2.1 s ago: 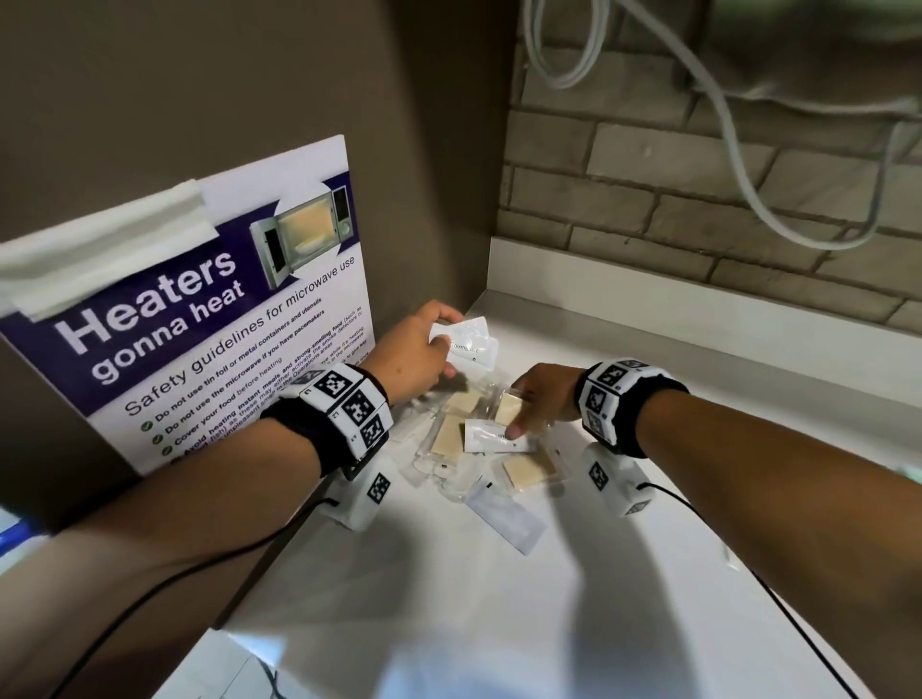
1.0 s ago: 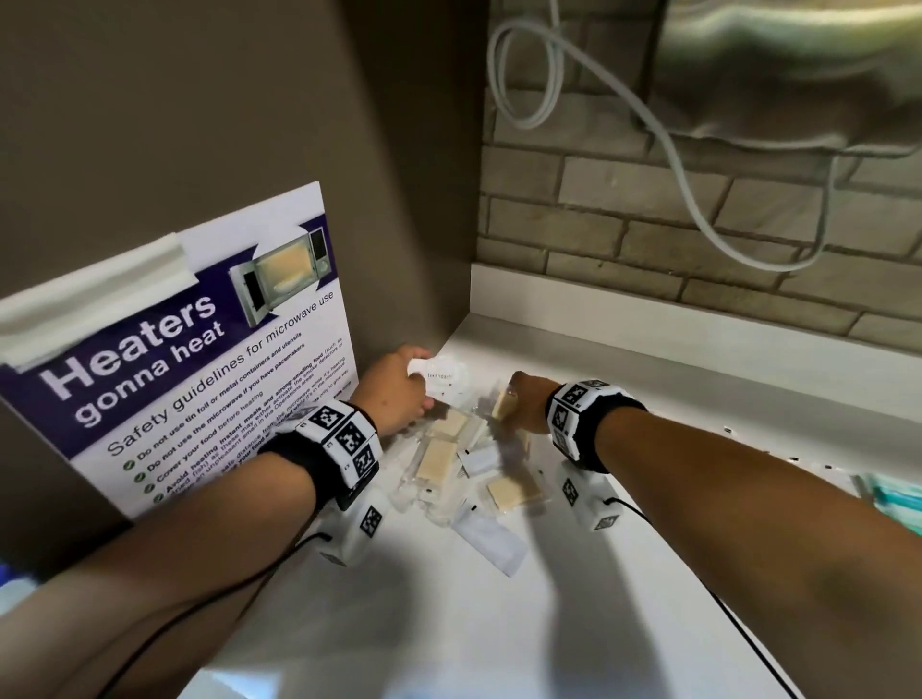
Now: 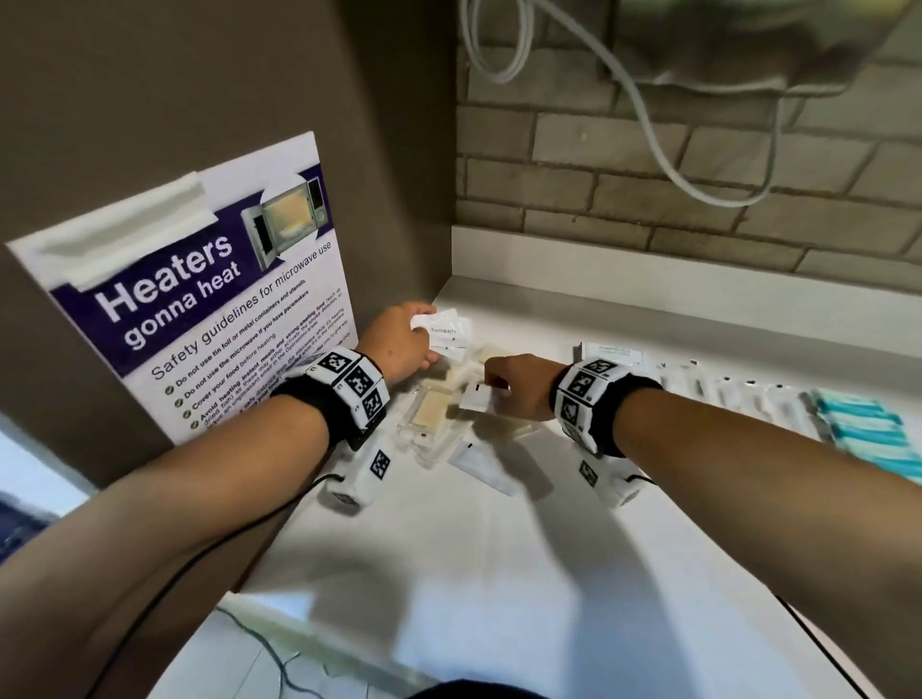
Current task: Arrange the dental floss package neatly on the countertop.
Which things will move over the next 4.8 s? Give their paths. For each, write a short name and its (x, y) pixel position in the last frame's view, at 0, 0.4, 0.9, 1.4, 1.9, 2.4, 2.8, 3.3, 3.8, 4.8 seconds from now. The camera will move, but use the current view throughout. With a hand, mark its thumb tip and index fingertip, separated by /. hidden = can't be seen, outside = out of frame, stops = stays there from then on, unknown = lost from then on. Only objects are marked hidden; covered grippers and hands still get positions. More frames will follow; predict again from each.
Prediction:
bunch of white toothpaste sachets: (444, 333) (467, 355) (475, 364) (492, 400) (571, 425) (587, 413) (612, 400) (575, 382) (588, 374) (601, 379)
white sachet: (480, 398) (465, 463) (472, 450) (533, 409) (591, 422) (604, 424) hidden hidden hidden hidden
white sachet: (483, 467) (486, 465) (481, 457) (573, 430) hidden hidden hidden hidden hidden hidden
left hand: (418, 330)/(434, 309) (438, 347)/(460, 328) (448, 360)/(471, 340) (481, 394)/(507, 380) (538, 407)/(573, 401) (583, 412)/(588, 389) (608, 400)/(598, 388) (578, 379)/(572, 340) (576, 364)/(575, 353) (593, 372)/(603, 361)
right hand: (493, 403)/(494, 395) (488, 468)/(489, 438) (491, 451)/(491, 438) (573, 394)/(563, 408) (613, 399)/(608, 408) (589, 385)/(602, 363) (571, 366)/(585, 342) (610, 357)/(608, 333) (622, 365)/(637, 323) (615, 418)/(615, 358)

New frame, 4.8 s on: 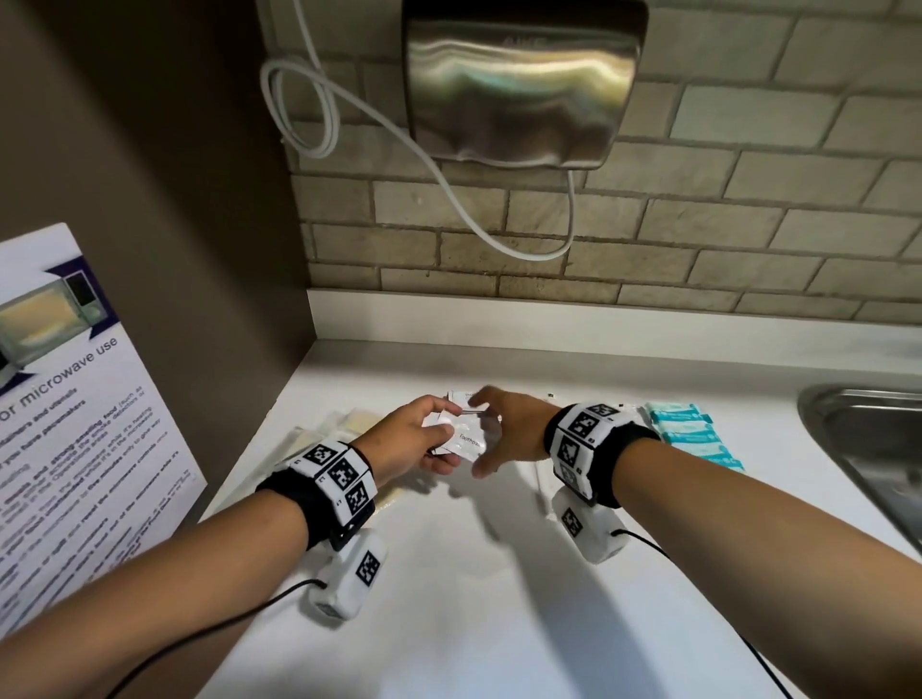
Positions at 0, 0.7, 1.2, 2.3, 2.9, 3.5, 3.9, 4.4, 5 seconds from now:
bunch of white toothpaste sachets: (458, 432) (468, 501) (469, 494) (472, 472) (481, 444) stops
left hand: (449, 428)/(459, 414) (454, 501)/(456, 487) (450, 486)/(444, 484) (449, 460)/(465, 454) (462, 435)/(466, 431) (469, 460)/(472, 440) (469, 458)/(475, 433) (464, 455)/(467, 437) (453, 400)/(445, 371)
right hand: (473, 472)/(470, 408) (473, 513)/(479, 483) (489, 502)/(487, 491) (499, 482)/(497, 452) (502, 447)/(505, 440) (496, 468)/(486, 441) (504, 463)/(500, 442) (502, 462)/(498, 442) (504, 406)/(493, 368)

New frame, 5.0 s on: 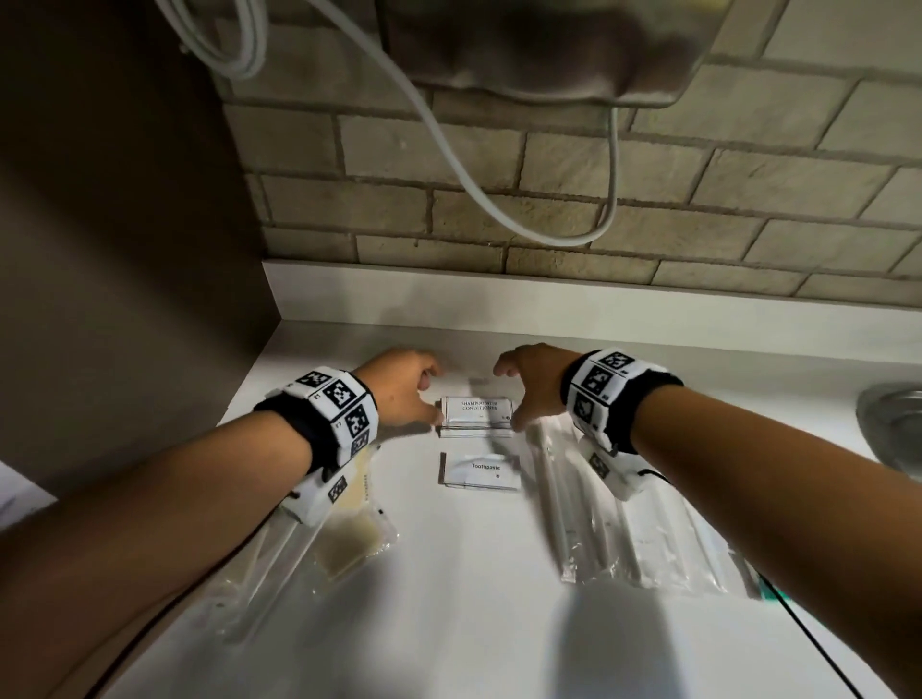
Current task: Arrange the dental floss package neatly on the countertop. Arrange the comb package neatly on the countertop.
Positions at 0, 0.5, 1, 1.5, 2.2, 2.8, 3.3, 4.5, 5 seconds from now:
beige dental floss package: (340, 448) (340, 448) (340, 448) (340, 448) (340, 448) (318, 415) (251, 454) (160, 417) (175, 439)
beige dental floss package: (350, 540) (350, 540) (350, 540) (350, 540) (327, 579) (346, 532) hidden hidden hidden
beige dental floss package: (231, 563) (231, 563) (231, 563) (231, 563) (231, 563) (231, 563) (231, 563) (252, 504) (241, 505)
left hand: (446, 416)/(437, 374) (449, 439)/(451, 395) (452, 435)/(455, 409) (447, 432)/(454, 374) (336, 446)/(354, 428) (310, 422)/(305, 404) (243, 448)/(242, 425) (155, 434)/(148, 407) (167, 438)/(163, 410)
right hand: (511, 426)/(497, 369) (509, 444)/(493, 402) (514, 444)/(499, 408) (513, 437)/(499, 387) (352, 562)/(348, 537) (387, 545)/(391, 491) (353, 489)/(372, 459) (299, 501)/(276, 467) (250, 534)/(251, 488)

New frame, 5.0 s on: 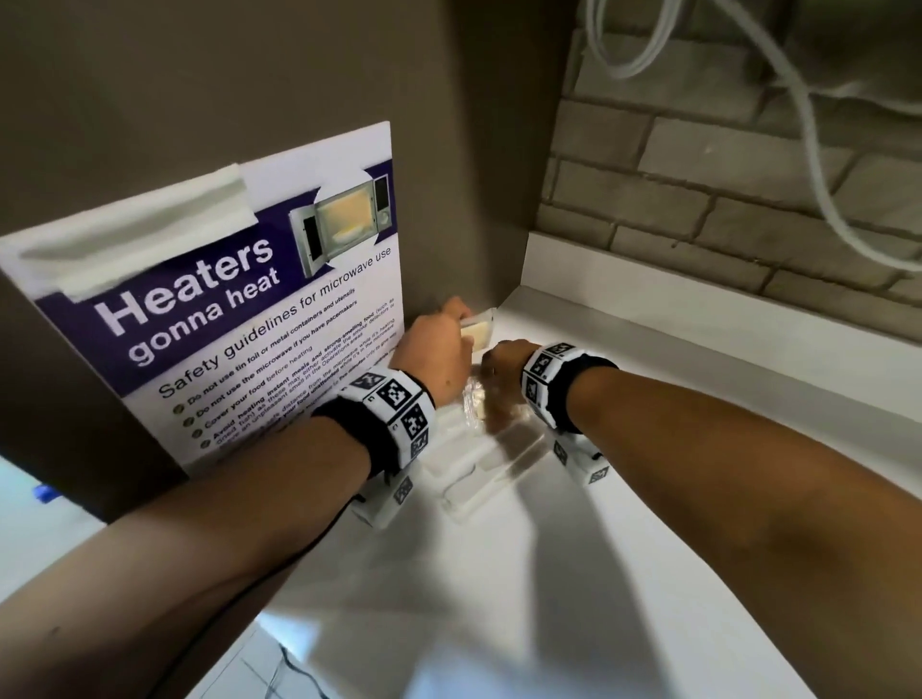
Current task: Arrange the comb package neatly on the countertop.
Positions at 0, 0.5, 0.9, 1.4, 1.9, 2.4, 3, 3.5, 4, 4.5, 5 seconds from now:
beige dental floss package: (475, 334) (538, 376) (641, 525) (663, 550) (656, 537) (651, 529) (658, 536) (656, 539) (657, 543) (663, 528) (679, 530)
beige dental floss package: (490, 404) (539, 439) hidden hidden hidden hidden hidden hidden hidden hidden hidden
left hand: (468, 333)/(467, 313) (528, 377)/(549, 361) (687, 483)/(695, 514) (649, 561)/(675, 527) (637, 541)/(659, 520) (638, 545)/(661, 517) (641, 549)/(652, 512) (643, 553)/(655, 523) (643, 561)/(654, 527) (651, 543)/(657, 511) (673, 536)/(654, 469)
right hand: (486, 428)/(489, 397) (547, 464)/(560, 427) (648, 561)/(665, 504) (674, 598)/(685, 540) (669, 578)/(664, 538) (657, 577)/(664, 524) (676, 579)/(675, 531) (664, 580)/(667, 531) (668, 587)/(667, 538) (691, 560)/(690, 520) (709, 573)/(703, 556)

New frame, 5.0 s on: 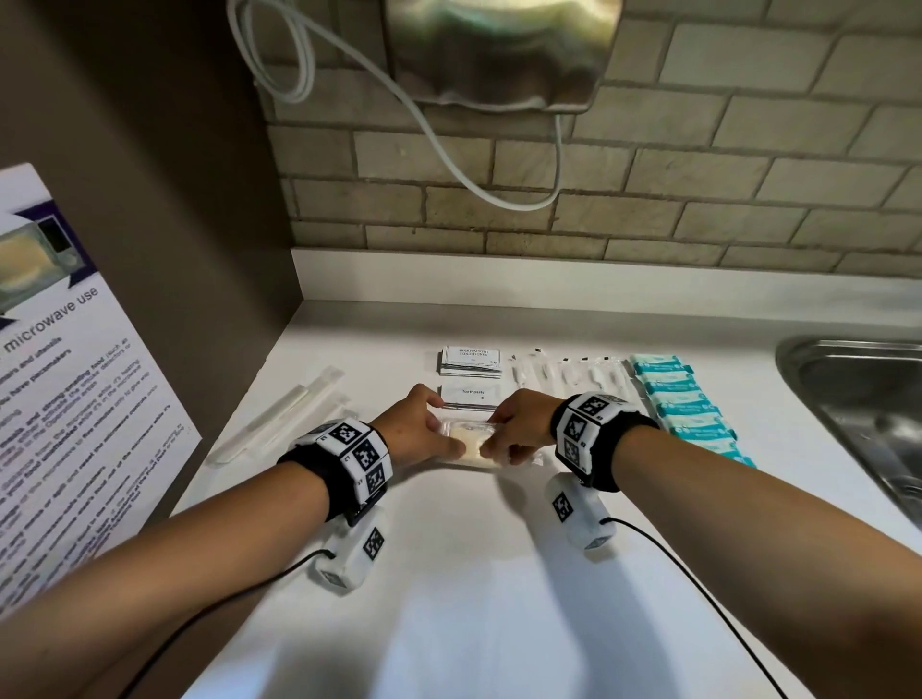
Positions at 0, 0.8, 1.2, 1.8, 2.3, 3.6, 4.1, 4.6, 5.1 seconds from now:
comb in clear wrapper: hidden hidden hidden hidden (332, 462) (403, 405) (412, 407) stops
comb in clear wrapper: hidden hidden hidden hidden (303, 491) (374, 400) (380, 408) stops
left hand: (465, 447)/(442, 406) (466, 440)/(444, 411) (468, 438)/(441, 410) (331, 380)/(349, 381) (324, 453)/(316, 463) (367, 460)/(379, 441) (364, 468)/(380, 447) (368, 477)/(390, 447) (375, 478)/(393, 452)
right hand: (494, 461)/(489, 451) (489, 443)/(491, 436) (471, 438)/(488, 422) (343, 441)/(355, 421) (321, 481)/(333, 456) (385, 468)/(399, 435) (389, 468)/(407, 445) (396, 483)/(397, 453) (393, 487)/(386, 468)

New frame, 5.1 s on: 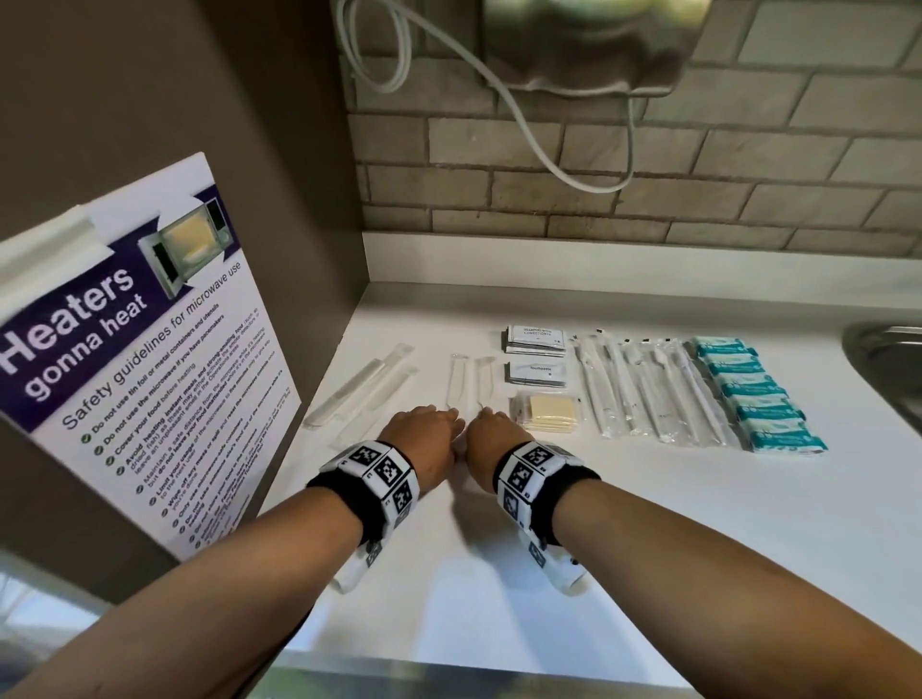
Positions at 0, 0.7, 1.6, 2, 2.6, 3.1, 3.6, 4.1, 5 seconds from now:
comb in clear wrapper: (382, 399) (400, 379) (415, 372) (428, 362) (426, 369) stops
comb in clear wrapper: (375, 382) (375, 382) (388, 367) (400, 367) (392, 369) stops
comb in clear wrapper: (343, 393) hidden hidden hidden (378, 368) (371, 377) (368, 374) stops
left hand: (460, 443)/(471, 421) (378, 408)/(385, 387) (366, 412)/(370, 408) (390, 410)/(387, 404) (360, 401)/(372, 390) (351, 417)/(368, 389) (358, 421)/(366, 405) (353, 416)/(360, 405) (395, 419)/(400, 394)
right hand: (472, 452)/(461, 436) (430, 443)/(420, 420) (396, 410)/(412, 412) (412, 409)/(403, 383) (397, 417)/(402, 406) (392, 419)/(399, 409) (400, 426)/(402, 404) (397, 423)/(400, 407) (436, 421)/(434, 387)

